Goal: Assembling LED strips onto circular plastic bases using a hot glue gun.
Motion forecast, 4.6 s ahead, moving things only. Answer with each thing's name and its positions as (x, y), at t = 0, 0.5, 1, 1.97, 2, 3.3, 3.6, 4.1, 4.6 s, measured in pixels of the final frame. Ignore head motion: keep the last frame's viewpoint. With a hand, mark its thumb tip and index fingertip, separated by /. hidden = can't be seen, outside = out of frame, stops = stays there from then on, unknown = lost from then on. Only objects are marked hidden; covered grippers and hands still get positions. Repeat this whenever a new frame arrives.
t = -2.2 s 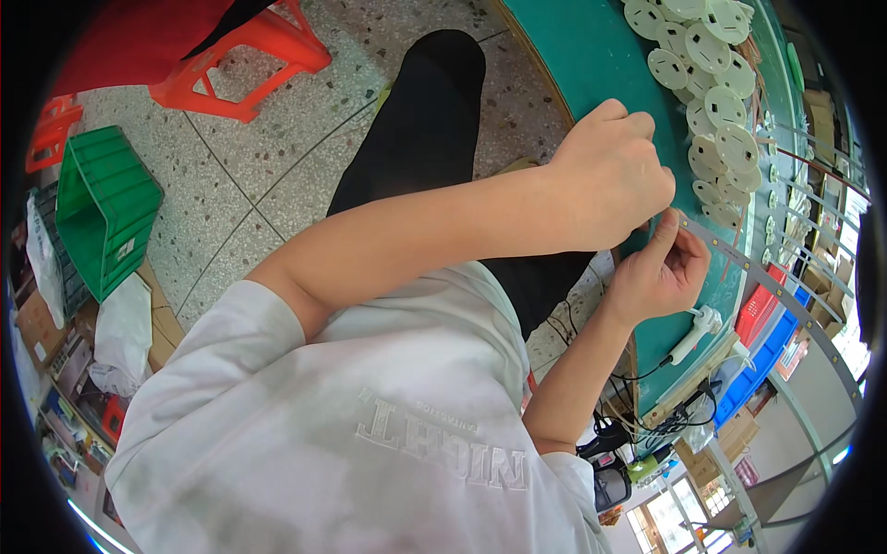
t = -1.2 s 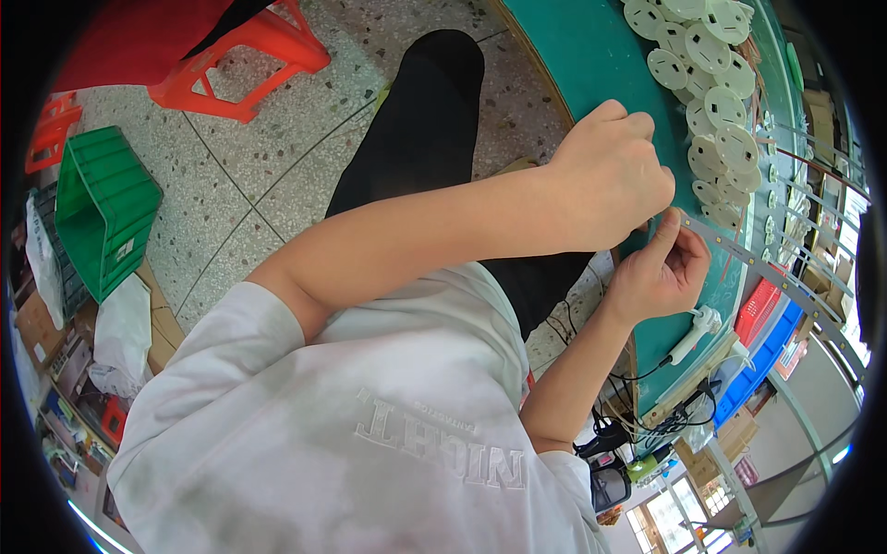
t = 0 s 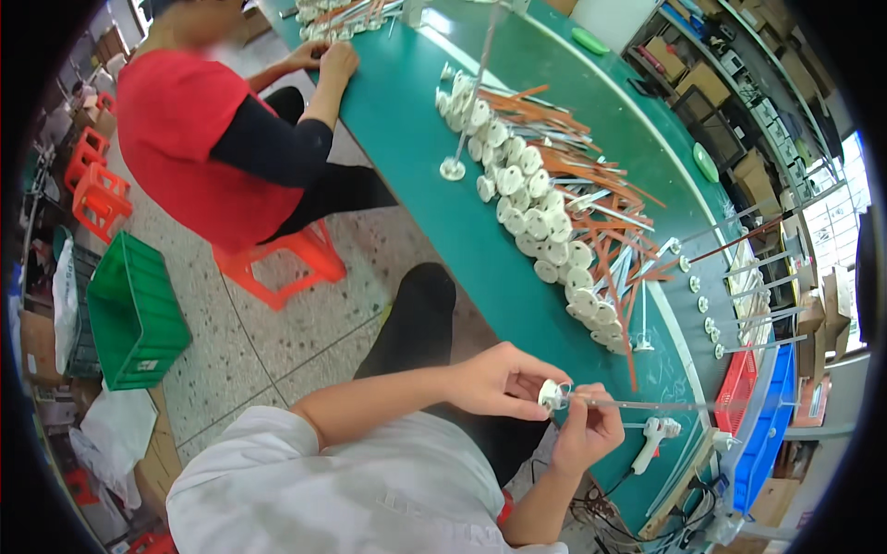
LED strip with round white plastic base: (582, 400) (568, 341) (543, 322) (541, 352) (539, 352) (547, 367) (545, 380) (542, 390) (542, 396)
white hot glue gun: (654, 436) (655, 433) (658, 434) (554, 436) (554, 435) (563, 447) (569, 444) (563, 449) (562, 453)
left hand: (543, 415)/(571, 386) (536, 371)/(555, 339) (514, 352)/(525, 324) (507, 382)/(528, 339) (507, 381)/(526, 339) (515, 385)/(535, 357) (513, 392)/(530, 365) (510, 399)/(528, 369) (511, 402)/(530, 376)
right hand: (579, 393)/(584, 397) (634, 459)/(674, 438) (651, 450)/(671, 441) (525, 469)/(524, 445) (524, 469)/(523, 445) (537, 472)/(537, 456) (540, 474)/(538, 451) stops

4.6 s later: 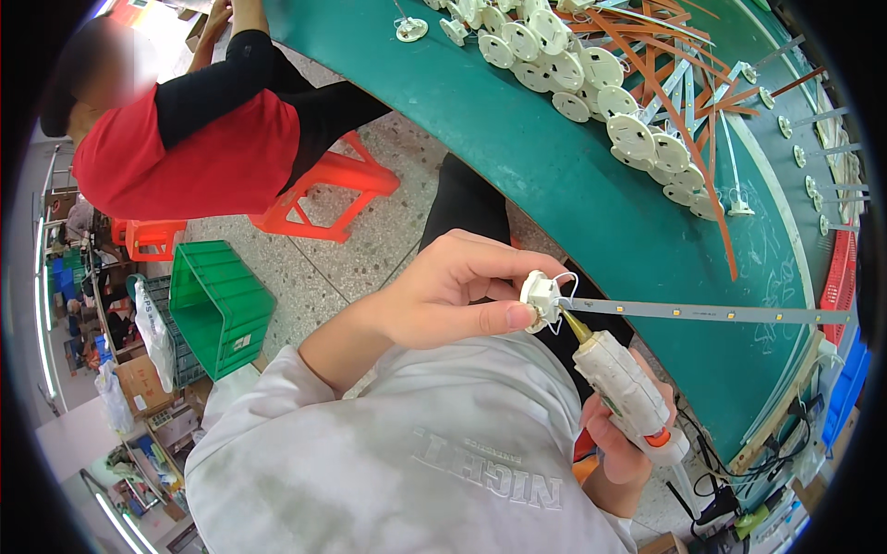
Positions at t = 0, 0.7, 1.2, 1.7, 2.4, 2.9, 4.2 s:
LED strip with round white plastic base: (582, 305) (583, 300) (580, 293) (573, 290) (564, 296) (558, 298) (563, 292)
white hot glue gun: (624, 388) (622, 388) (622, 388) (616, 392) (609, 398) stops
left hand: (527, 321)/(565, 272) (532, 326)/(566, 266) (523, 309)/(562, 267) (503, 276)/(567, 280) (499, 244)/(569, 312) (494, 246)/(568, 322) (496, 244)/(572, 305)
right hand: (592, 423)/(593, 387) (590, 424)/(592, 389) (588, 421)/(592, 387) (583, 424)/(590, 383) (573, 435)/(586, 410) (570, 432)/(577, 403) (570, 431)/(577, 405)

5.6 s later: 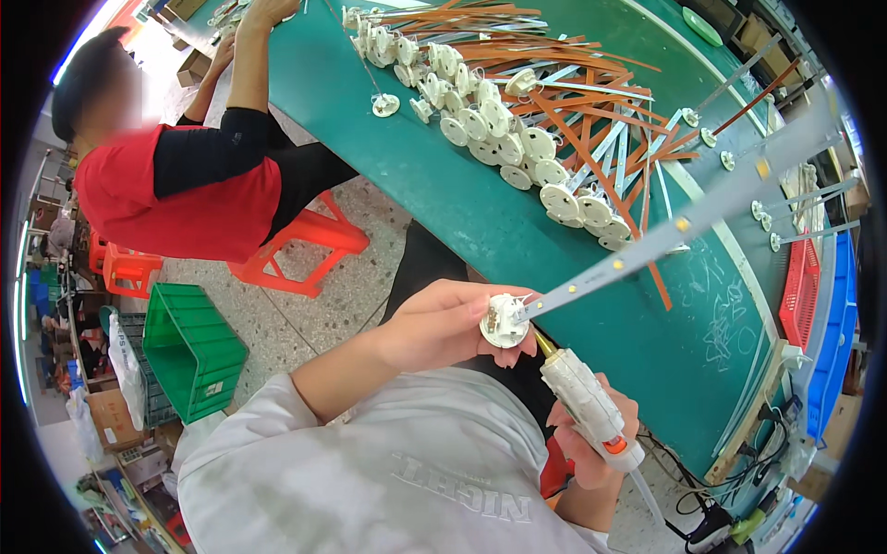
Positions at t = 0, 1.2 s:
LED strip with round white plastic base: (541, 306) (522, 317)
left hand: (484, 301)/(542, 298) (477, 292)/(537, 324)

